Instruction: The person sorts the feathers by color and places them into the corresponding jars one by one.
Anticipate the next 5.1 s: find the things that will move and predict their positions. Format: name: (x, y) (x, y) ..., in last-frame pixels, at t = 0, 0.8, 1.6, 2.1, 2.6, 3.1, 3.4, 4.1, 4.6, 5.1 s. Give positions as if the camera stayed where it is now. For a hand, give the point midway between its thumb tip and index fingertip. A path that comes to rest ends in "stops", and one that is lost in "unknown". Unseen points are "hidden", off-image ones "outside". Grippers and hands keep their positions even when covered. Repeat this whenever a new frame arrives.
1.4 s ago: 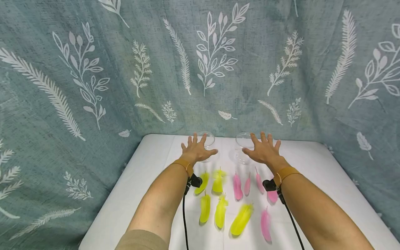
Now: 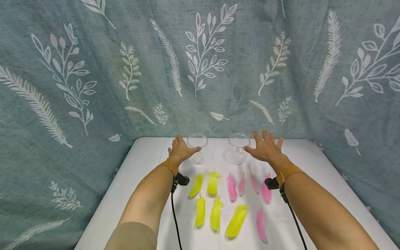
clear plastic jar: (198, 148) (198, 148) (198, 148) (197, 148) (189, 152) (180, 157) (176, 161) (169, 178) (173, 187) (173, 188)
left hand: (194, 140) (199, 139) (201, 139) (200, 140) (192, 143) (182, 148) (177, 152) (171, 168) (175, 178) (175, 179)

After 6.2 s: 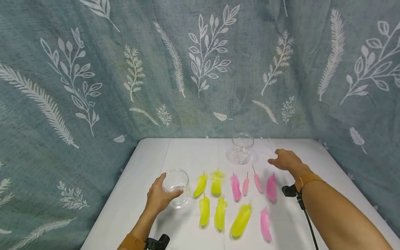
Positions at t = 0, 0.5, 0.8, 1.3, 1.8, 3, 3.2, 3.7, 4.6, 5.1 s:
broad pink feather: (271, 188) (271, 188) (271, 188) (271, 189) (268, 191) (245, 150) (237, 146) (213, 145) (180, 169) (176, 180)
right hand: (274, 156) (278, 167) (277, 170) (276, 172) (276, 174) (260, 134) (254, 130) (231, 130) (195, 151) (188, 163)

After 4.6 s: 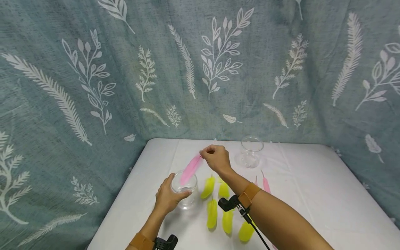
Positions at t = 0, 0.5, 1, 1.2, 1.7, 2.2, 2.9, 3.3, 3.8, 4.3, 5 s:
broad pink feather: (191, 169) (186, 180) (186, 185) (191, 191) (186, 190) stops
right hand: (206, 152) (198, 164) (196, 170) (196, 171) (203, 167) (227, 151) (259, 142) (268, 150) (270, 159) (270, 167) (268, 175)

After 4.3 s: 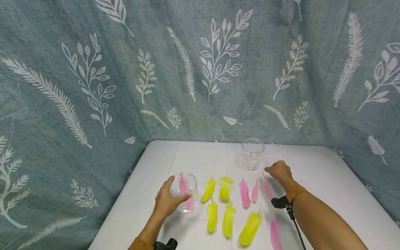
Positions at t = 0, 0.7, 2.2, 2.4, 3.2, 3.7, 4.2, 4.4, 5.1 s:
slender pale pink feather: (267, 189) (267, 189) (268, 187) (267, 186) (267, 175) (255, 166) (228, 162) (219, 160) (200, 166)
right hand: (271, 169) (269, 178) (275, 176) (275, 175) (272, 165) (259, 155) (240, 152) (231, 151) (213, 157)

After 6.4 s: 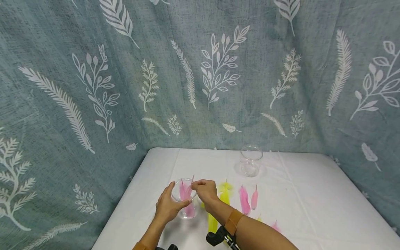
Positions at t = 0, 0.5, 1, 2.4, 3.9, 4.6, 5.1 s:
right hand: (197, 183) (199, 179) (215, 165) (260, 156) (264, 177) (262, 185) (262, 186)

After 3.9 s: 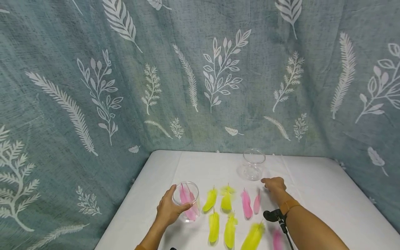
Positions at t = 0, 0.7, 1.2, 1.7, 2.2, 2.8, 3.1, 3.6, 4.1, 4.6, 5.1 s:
small pale pink feather: (257, 203) (257, 203) (262, 205) (265, 197) (257, 186) (242, 168) (231, 163) (208, 165) (193, 176) (188, 190) (187, 197)
right hand: (267, 181) (265, 188) (265, 190) (269, 185) (268, 174) (256, 157) (246, 152) (225, 152) (211, 162) (204, 175) (201, 184)

